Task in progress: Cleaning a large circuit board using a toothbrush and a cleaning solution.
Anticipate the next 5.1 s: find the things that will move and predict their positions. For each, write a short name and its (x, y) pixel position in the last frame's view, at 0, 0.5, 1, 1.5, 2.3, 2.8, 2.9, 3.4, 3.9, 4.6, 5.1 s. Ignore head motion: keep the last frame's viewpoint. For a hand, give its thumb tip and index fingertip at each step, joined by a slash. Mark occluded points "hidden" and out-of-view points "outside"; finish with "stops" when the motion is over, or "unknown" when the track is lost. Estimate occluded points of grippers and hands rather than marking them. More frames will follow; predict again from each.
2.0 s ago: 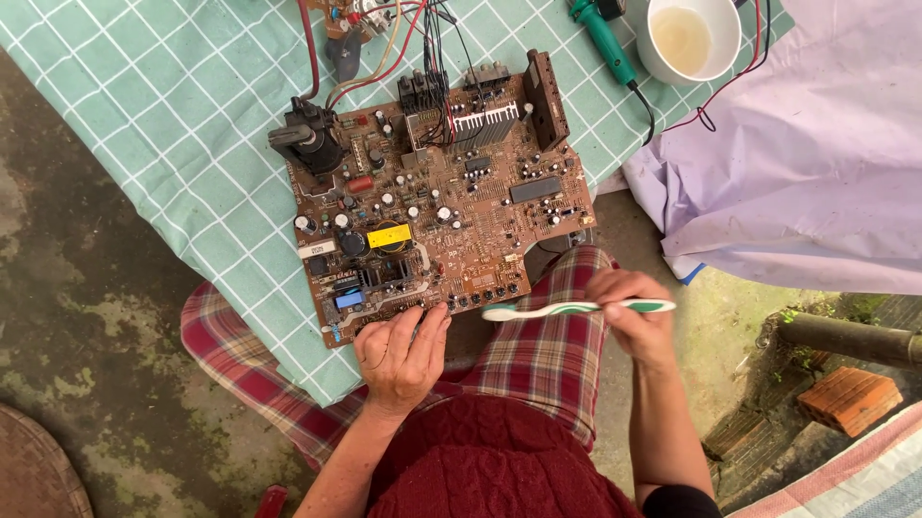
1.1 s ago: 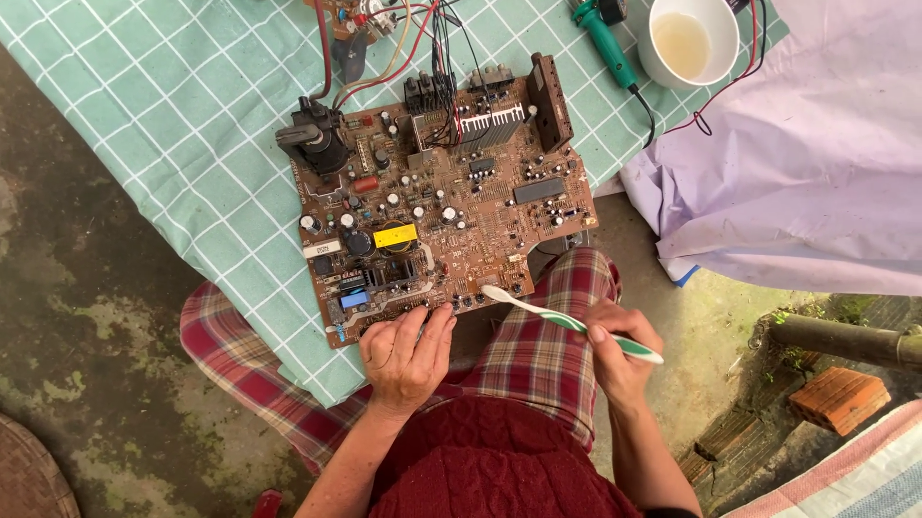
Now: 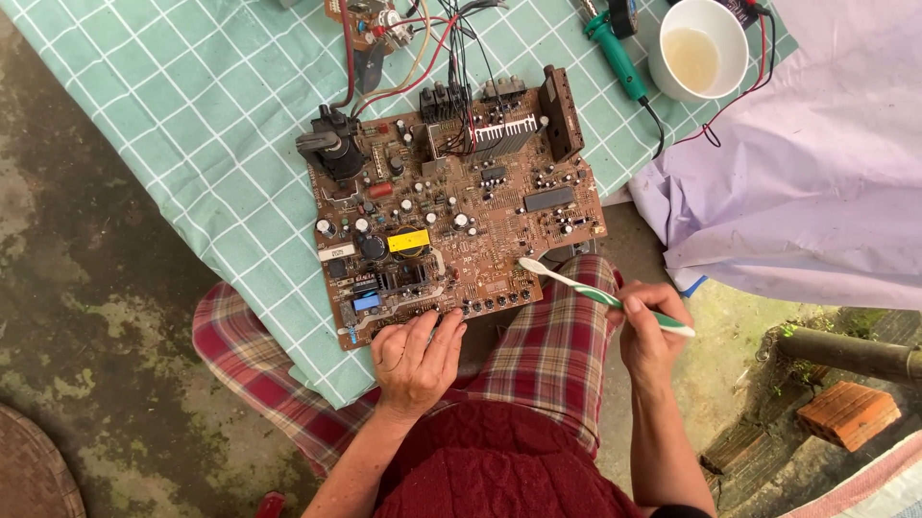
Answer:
green and white toothbrush: (606, 298) (630, 280) (605, 266) (599, 263) (591, 280) (632, 278) (611, 283) (600, 312) (602, 331) (571, 324) (593, 300)
right hand: (631, 301)/(627, 305) (652, 278)/(650, 285) (627, 261)/(626, 264) (627, 259)/(631, 258) (616, 283)/(618, 283) (651, 282)/(655, 284) (637, 287)/(640, 291) (623, 320)/(622, 320) (622, 339)/(621, 340) (593, 327)/(595, 323) (621, 305)/(622, 304)

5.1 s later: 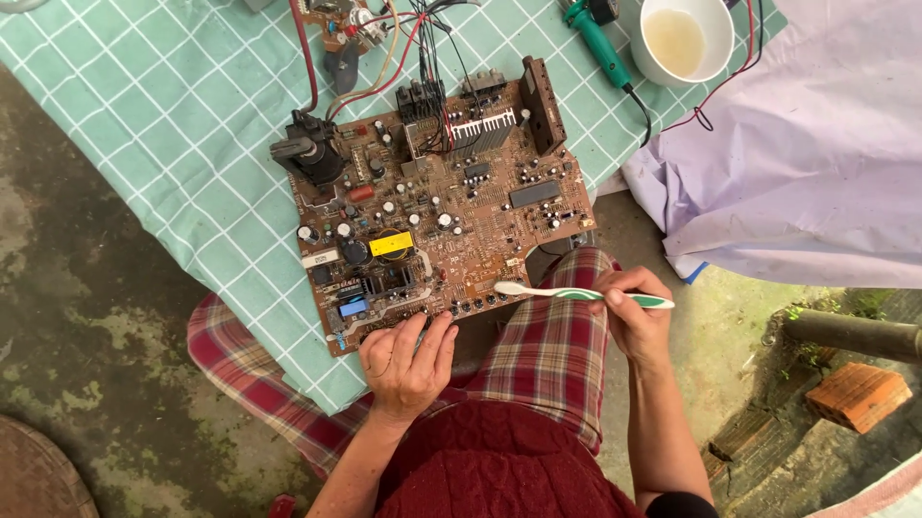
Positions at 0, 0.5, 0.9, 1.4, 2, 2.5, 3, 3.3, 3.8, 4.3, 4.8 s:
green and white toothbrush: (583, 295) (603, 279) (625, 271) (590, 278) (526, 333) (533, 284) (551, 284) (524, 308) (484, 358) (504, 368) (507, 380)
left hand: (453, 327)/(447, 314) (452, 328)/(446, 316) (452, 327)/(447, 316) (452, 327)/(446, 317) (451, 331)/(448, 319) (410, 341)/(403, 333) stops
right hand: (612, 299)/(614, 298) (632, 277)/(633, 279) (650, 274)/(651, 277) (607, 274)/(609, 282) (541, 343)/(551, 345) (553, 286)/(559, 280) (564, 286)/(576, 287) (537, 310)/(545, 320) (499, 372)/(502, 380) (517, 380)/(522, 388) (517, 393)/(525, 403)

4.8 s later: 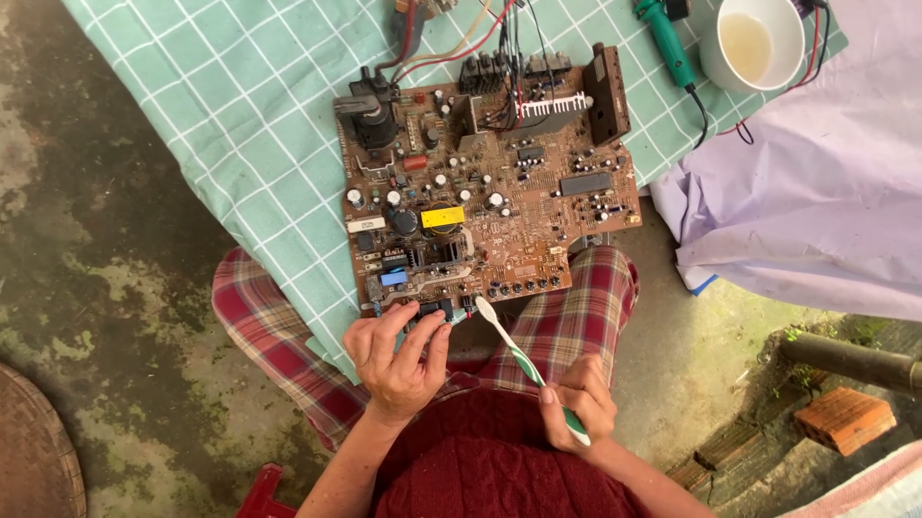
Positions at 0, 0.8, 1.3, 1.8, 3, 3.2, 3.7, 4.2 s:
green and white toothbrush: (532, 371) (553, 370) (536, 354) (558, 345) (553, 325) (607, 311) (603, 303) (632, 299)
right hand: (541, 385)/(547, 397) (563, 383)/(570, 389) (548, 369)/(555, 380) (574, 361)/(580, 374) (571, 339)/(576, 335) (619, 325)/(624, 322) (617, 315)/(622, 311) (652, 300)/(658, 300)

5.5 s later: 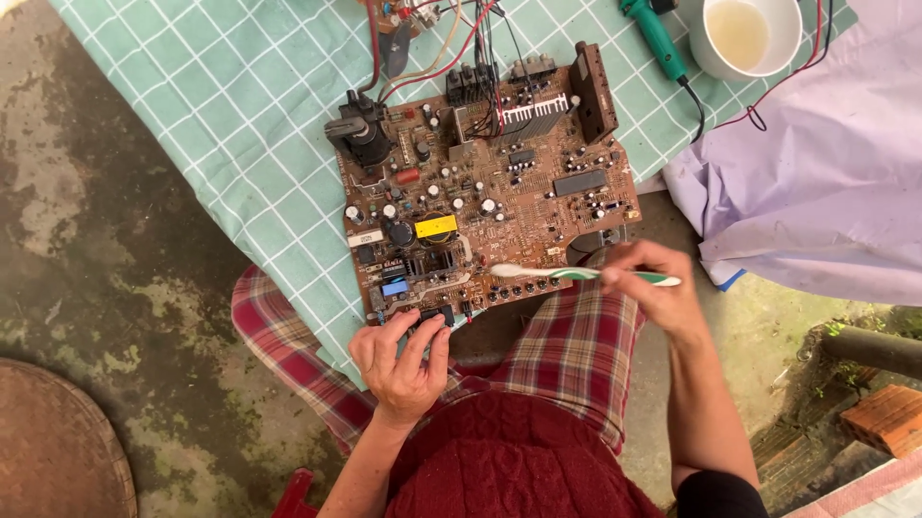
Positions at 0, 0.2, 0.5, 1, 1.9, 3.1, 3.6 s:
green and white toothbrush: (585, 275) (609, 279) (624, 279) (618, 282) (547, 364) (545, 364) (552, 352)
right hand: (608, 275)/(612, 278) (622, 282)/(627, 287) (639, 283)/(643, 288) (631, 285)/(636, 292) (559, 377)/(567, 384) (556, 378)/(556, 382) (564, 364)/(561, 369)

